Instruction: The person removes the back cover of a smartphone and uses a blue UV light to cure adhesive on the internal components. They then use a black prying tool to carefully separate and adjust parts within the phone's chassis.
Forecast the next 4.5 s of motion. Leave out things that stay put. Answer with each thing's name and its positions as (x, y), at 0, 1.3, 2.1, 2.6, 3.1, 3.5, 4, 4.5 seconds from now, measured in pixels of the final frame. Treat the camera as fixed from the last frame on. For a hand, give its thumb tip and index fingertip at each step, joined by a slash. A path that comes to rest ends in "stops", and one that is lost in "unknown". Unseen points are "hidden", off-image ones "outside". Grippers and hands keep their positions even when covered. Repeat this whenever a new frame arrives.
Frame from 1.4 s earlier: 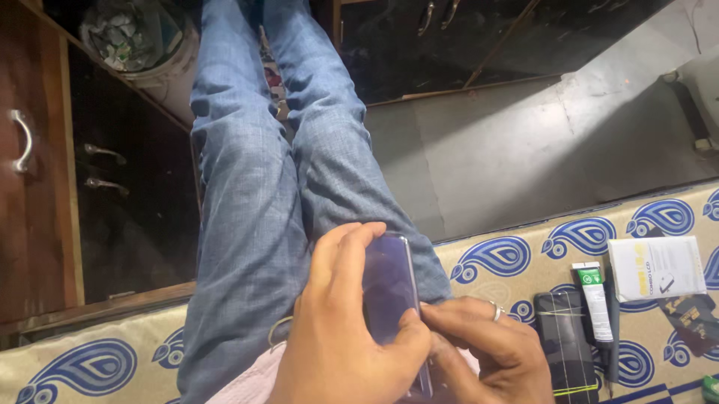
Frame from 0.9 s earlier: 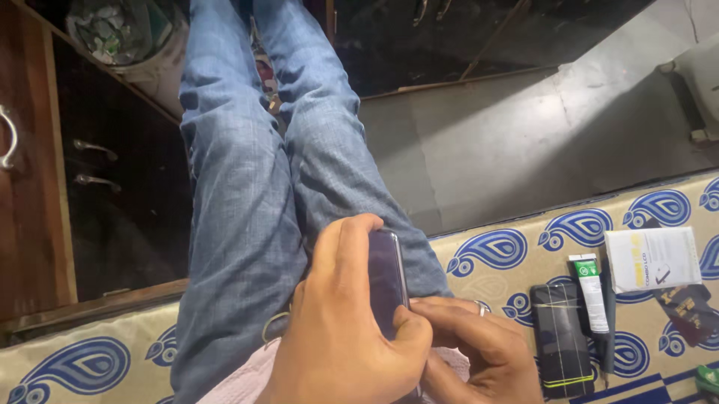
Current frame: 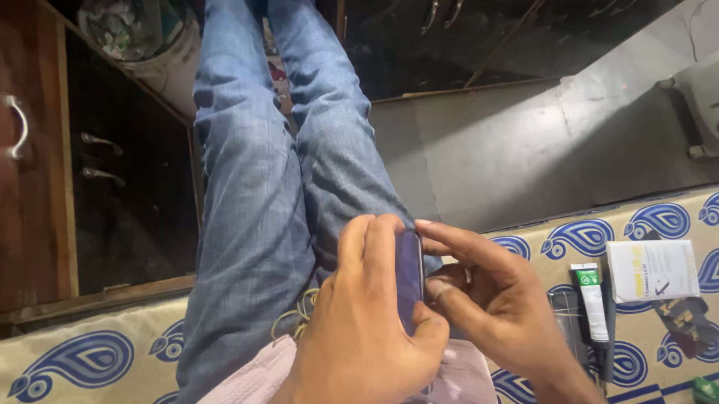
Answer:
blue phone back cover: (404, 297) (410, 301) (624, 255) outside outside outside (557, 247) (432, 280)
smartphone body: (412, 297) (419, 307) (628, 262) outside outside outside (565, 254) (438, 286)
black plastic card with gold lettering: (688, 324) (688, 324) (688, 324) (691, 347) (694, 366) outside (656, 230) (545, 218)
left hand: (421, 309)/(393, 218) (430, 299)/(403, 217) (647, 266)/(625, 173) outside outside outside (586, 244)/(574, 171) (454, 269)/(431, 209)
right hand: (437, 293)/(426, 229) (439, 287)/(420, 237) outside (694, 329)/outside outside outside (629, 255)/(615, 222) (486, 255)/(476, 249)

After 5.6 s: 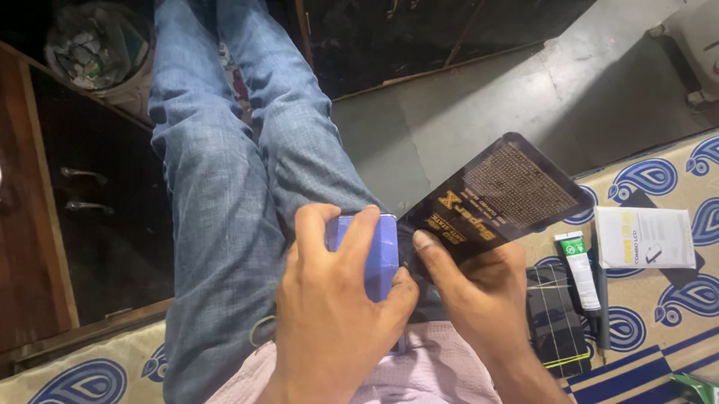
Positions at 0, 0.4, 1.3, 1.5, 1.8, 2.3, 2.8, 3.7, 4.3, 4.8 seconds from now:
blue phone back cover: (373, 275) (374, 276) (372, 256) (375, 255) (377, 265) (370, 238) (375, 254) (312, 286) (280, 273) (336, 237)
smartphone body: (377, 278) (377, 280) (373, 261) (375, 260) (378, 268) (368, 244) (375, 262) (367, 254) (366, 259) (385, 272)
black plastic card with gold lettering: (494, 204) (475, 202) (486, 183) (487, 182) (477, 196) (485, 195) (447, 216) (419, 182) (405, 192) (401, 190)
left hand: (401, 274)/(371, 209) (407, 279)/(378, 212) (387, 293)/(399, 204) (394, 292)/(397, 210) (392, 302)/(412, 218) (371, 278)/(321, 184) (407, 316)/(349, 176) (303, 264)/(270, 207) (265, 257)/(237, 196) (323, 221)/(287, 153)
right hand: (420, 241)/(421, 231) (418, 232)/(417, 227) (444, 216)/(440, 211) (442, 220)/(437, 213) (437, 221)/(437, 221) (450, 234)/(448, 219) (411, 256)/(406, 251) (398, 232)/(391, 222) (393, 239)/(388, 228) (421, 227)/(423, 204)

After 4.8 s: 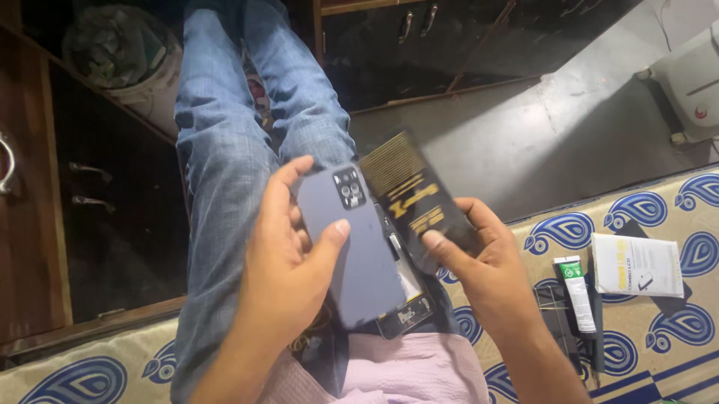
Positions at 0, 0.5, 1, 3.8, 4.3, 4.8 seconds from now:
blue phone back cover: (352, 245) (402, 227) (581, 262) (112, 48) (109, 55) (90, 55)
smartphone body: (399, 281) (363, 265) stops
black plastic card with gold lettering: (413, 202) (460, 236) (658, 344) hidden hidden hidden
left hand: (340, 228)/(308, 161) (400, 199)/(397, 172) (572, 228)/(556, 228) (80, 16)/(97, 8) (76, 25)/(92, 15) (53, 23)/(68, 8)
right hand: (432, 240)/(434, 217) (469, 239)/(448, 239) (671, 352)/(671, 349) unknown

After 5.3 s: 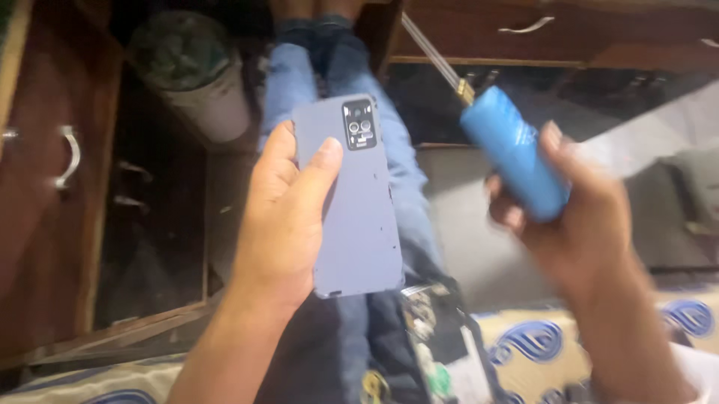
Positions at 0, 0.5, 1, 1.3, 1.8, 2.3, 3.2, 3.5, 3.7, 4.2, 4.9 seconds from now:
blue phone back cover: (351, 196) (433, 307) (432, 321) (404, 303) (391, 295) (416, 269) (412, 229) (401, 247) (398, 261) (408, 264) (406, 274)
blue electric tool with metal rod: (513, 155) (556, 380) outside outside outside outside (535, 358) (533, 364) (531, 372) (542, 386) (549, 376)
left hand: (337, 147)/(345, 124) (441, 282)/(428, 204) (430, 313)/(427, 242) (414, 296)/(398, 250) (398, 323)/(384, 248) (399, 296)/(405, 244) (388, 263)/(389, 186) (381, 283)/(380, 203) (381, 290)/(381, 212) (388, 299)/(386, 223) (389, 304)/(387, 225)
right hand: (557, 129)/(513, 138) (603, 392)/(536, 331) outside/(506, 355) outside/(525, 370) outside/(517, 383) outside/(509, 377) (518, 371)/(527, 314) (516, 373)/(527, 319) (516, 381)/(528, 326) (531, 397)/(540, 341) (531, 388)/(543, 333)

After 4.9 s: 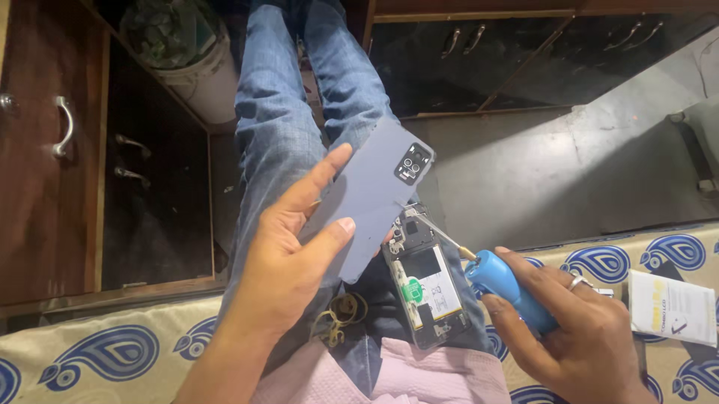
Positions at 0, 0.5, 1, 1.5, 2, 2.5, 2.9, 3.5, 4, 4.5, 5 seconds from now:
blue phone back cover: (367, 200) (369, 202) (367, 205) (365, 210) (365, 215) (363, 219) (365, 224) (369, 237) (361, 237) (374, 252) (388, 258)
blue electric tool with metal rod: (510, 292) (498, 307) (505, 307) (528, 295) (537, 284) (536, 282) (535, 276) (529, 270) (549, 253) (502, 263) (484, 267)
left hand: (352, 226)/(348, 156) (352, 229)/(355, 168) (353, 232)/(353, 168) (350, 238)/(351, 165) (350, 245)/(351, 172) (347, 250)/(350, 176) (349, 255)/(352, 183) (351, 266)/(363, 197) (342, 266)/(355, 189) (353, 252)/(325, 170) (357, 238)/(316, 188)
right hand: (495, 305)/(505, 254) (487, 328)/(493, 271) (494, 319)/(503, 264) (512, 301)/(526, 249) (517, 287)/(534, 240) (517, 286)/(535, 238) (515, 279)/(533, 232) (513, 281)/(525, 228) (532, 254)/(543, 215) (510, 249)/(476, 238) (481, 248)/(463, 238)

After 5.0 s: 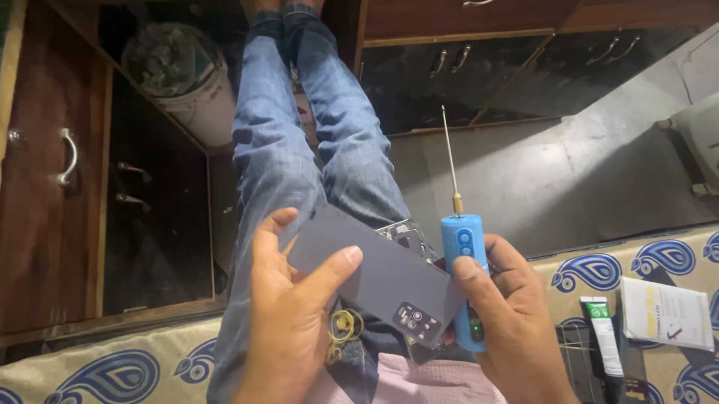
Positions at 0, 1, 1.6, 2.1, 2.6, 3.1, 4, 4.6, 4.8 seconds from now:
blue phone back cover: (376, 275) (314, 237) (324, 234) (330, 243) (335, 249) (341, 260) (354, 273) (352, 282) (355, 284)
blue electric tool with metal rod: (469, 281) (501, 339) (490, 359) (492, 359) (496, 347) (504, 327) (521, 299) (524, 292) (523, 292)
left hand: (345, 257)/(306, 209) (331, 249)/(296, 200) (336, 239)/(317, 182) (339, 245)/(302, 179) (343, 255)/(310, 184) (349, 267)/(319, 190) (359, 284)/(330, 203) (357, 289)/(329, 210) (359, 295)/(331, 213)
right hand: (465, 262)/(448, 253) (487, 350)/(496, 297) (483, 372)/(483, 317) (484, 375)/(481, 320) (490, 363)/(485, 306) (495, 343)/(494, 286) (511, 314)/(516, 260) (512, 307)/(521, 253) (510, 305)/(522, 251)

